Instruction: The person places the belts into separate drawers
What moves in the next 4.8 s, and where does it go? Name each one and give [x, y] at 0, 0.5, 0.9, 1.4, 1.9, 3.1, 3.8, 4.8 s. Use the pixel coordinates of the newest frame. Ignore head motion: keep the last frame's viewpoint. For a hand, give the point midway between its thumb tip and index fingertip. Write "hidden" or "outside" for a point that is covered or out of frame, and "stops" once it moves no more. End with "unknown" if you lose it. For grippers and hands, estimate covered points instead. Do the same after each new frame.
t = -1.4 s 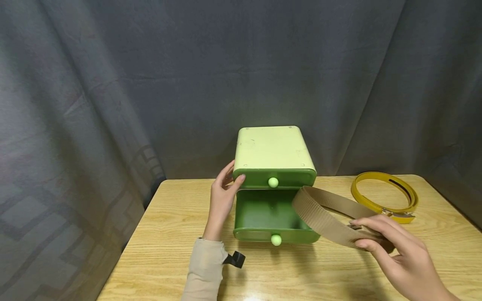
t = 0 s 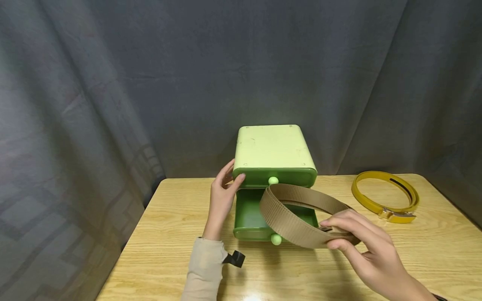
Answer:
tan woven belt: [307, 222] [292, 220] [286, 224] [280, 222] [278, 219] [273, 215] [272, 214] [271, 212]
right hand: [329, 239] [314, 233] [307, 234] [297, 231] [294, 224] [286, 218] [287, 217] [288, 211]

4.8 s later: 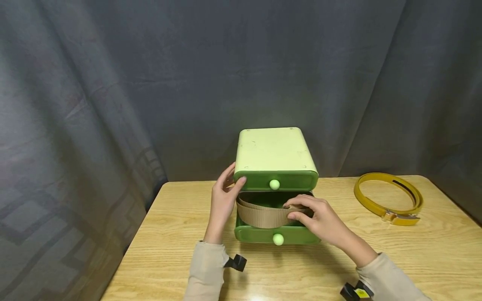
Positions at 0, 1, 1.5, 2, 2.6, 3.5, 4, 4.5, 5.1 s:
right hand: [290, 214] [289, 214] [288, 216] [286, 222] [287, 229] [289, 231] [289, 226] [290, 221] [296, 229]

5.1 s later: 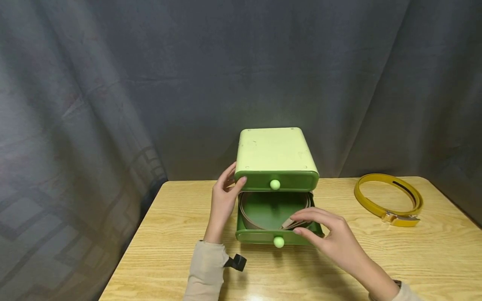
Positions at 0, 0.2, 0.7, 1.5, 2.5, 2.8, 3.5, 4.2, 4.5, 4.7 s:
right hand: [297, 229] [297, 233] [297, 243] [288, 251] [281, 248] [281, 247] [280, 241] [280, 236] [281, 233] [281, 231]

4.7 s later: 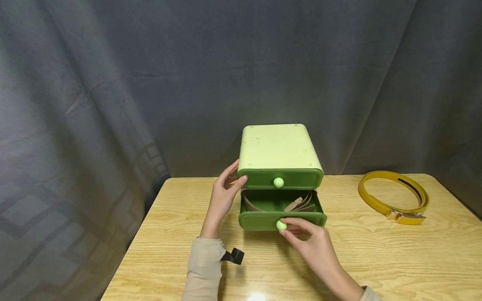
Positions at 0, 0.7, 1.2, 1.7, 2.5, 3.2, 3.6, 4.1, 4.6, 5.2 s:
green drawer with round knob: [282, 216] [281, 211] [281, 208] [280, 205] [280, 201] stops
left hand: [245, 169] [245, 169] [245, 169] [245, 169] [245, 169] [245, 169] [245, 169] [245, 170] [244, 179] [250, 185]
right hand: [284, 229] [283, 223] [283, 218] [282, 214] [281, 207] stops

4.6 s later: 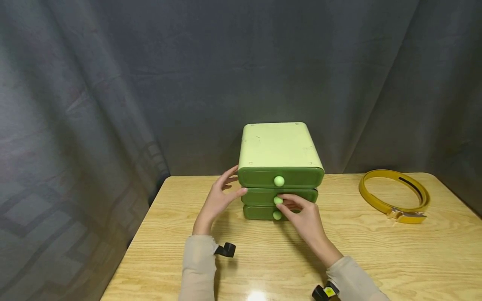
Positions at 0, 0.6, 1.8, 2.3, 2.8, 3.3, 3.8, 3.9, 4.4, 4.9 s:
left hand: [245, 178] [251, 184] stops
right hand: [281, 204] [281, 203] [286, 215] [282, 219] [280, 220] [278, 219] [278, 219] [278, 218] [278, 219] [277, 224]

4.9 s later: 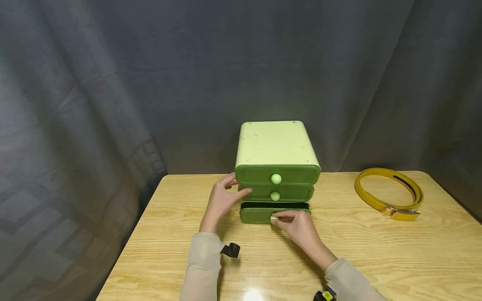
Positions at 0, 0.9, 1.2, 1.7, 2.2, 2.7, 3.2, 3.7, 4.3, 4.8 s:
green drawer with round knob: [275, 214] [276, 216] [276, 218] [276, 221] [277, 222] [277, 225] [278, 227] [280, 230] [280, 233] [281, 235]
right hand: [274, 222] [277, 227] [277, 230] [278, 235] [279, 239] [279, 245] [280, 250] [281, 255] [281, 261] [283, 267]

